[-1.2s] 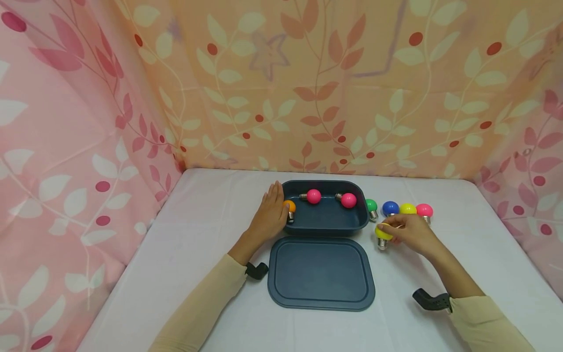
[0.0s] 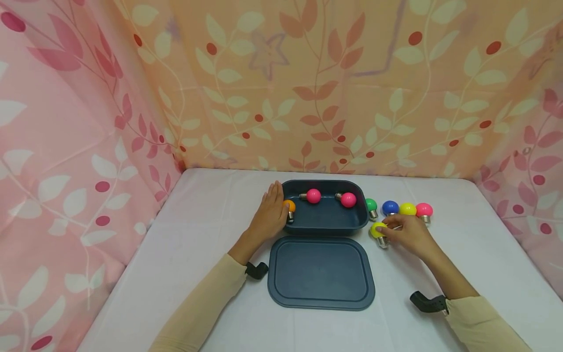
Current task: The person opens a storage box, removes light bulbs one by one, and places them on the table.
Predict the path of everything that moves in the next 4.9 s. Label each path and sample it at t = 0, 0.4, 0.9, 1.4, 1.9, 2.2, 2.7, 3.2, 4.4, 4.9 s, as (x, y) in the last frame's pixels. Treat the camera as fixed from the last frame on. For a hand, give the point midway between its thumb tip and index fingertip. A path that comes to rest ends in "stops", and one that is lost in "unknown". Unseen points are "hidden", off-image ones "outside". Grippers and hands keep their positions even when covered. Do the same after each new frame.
right hand: (380, 228) (380, 226) (383, 226) (387, 223) (387, 214) (380, 210) (360, 206) (338, 205) (296, 204) (289, 203)

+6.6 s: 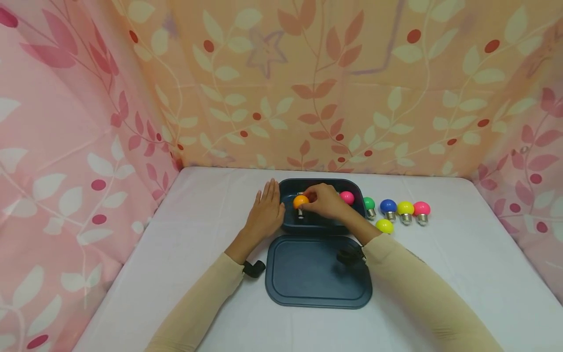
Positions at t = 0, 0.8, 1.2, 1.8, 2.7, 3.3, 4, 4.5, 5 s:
orange light bulb: (301, 203) (323, 201) (338, 203) (364, 209) (397, 218) (409, 225) (405, 231) stops
right hand: (300, 203) (322, 201) (337, 203) (364, 208) (400, 219) (410, 225) (406, 230) (402, 232) (401, 231)

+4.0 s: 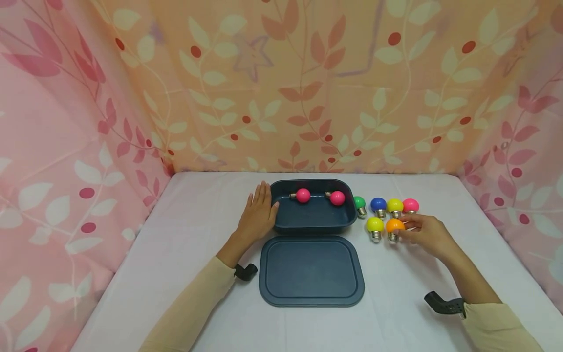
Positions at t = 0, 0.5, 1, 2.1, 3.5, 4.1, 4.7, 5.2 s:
right hand: (396, 227) (392, 229) (391, 228) (395, 228) (399, 224) (405, 209) (363, 195) (329, 195)

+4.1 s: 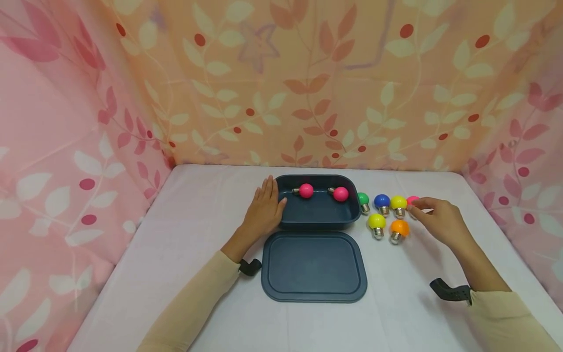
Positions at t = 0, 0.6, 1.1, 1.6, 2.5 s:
right hand: (410, 207) (368, 191) (334, 191) (317, 187) (306, 186)

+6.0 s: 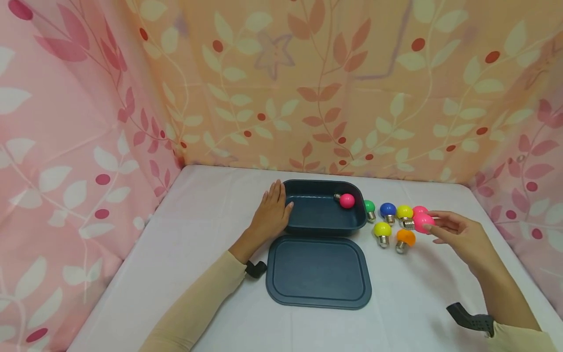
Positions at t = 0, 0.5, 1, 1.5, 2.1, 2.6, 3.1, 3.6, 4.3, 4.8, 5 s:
pink light bulb: (422, 224) (427, 237) (427, 241) (417, 240) (408, 235) stops
right hand: (428, 220) (432, 233) (433, 237) (424, 236) (415, 232) (412, 231) (411, 232) (410, 233) (415, 229) (412, 217) (398, 210)

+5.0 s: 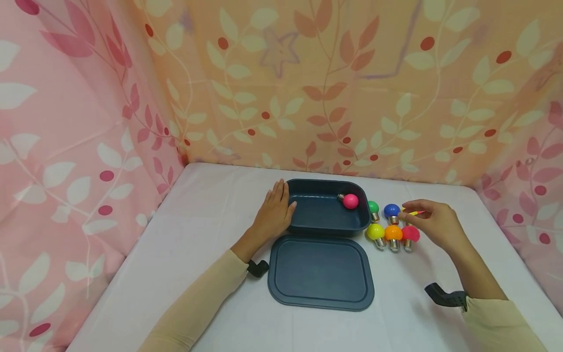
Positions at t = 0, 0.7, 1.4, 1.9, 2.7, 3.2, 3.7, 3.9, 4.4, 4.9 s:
pink light bulb: (349, 201) (349, 201) (349, 199) (345, 198) (339, 200) (339, 199) (345, 198) (350, 196) (362, 199) (383, 207)
right hand: (402, 212) (360, 201) (345, 199) (343, 200) (338, 200) (338, 200) (343, 198) (349, 196) (364, 198) (384, 204)

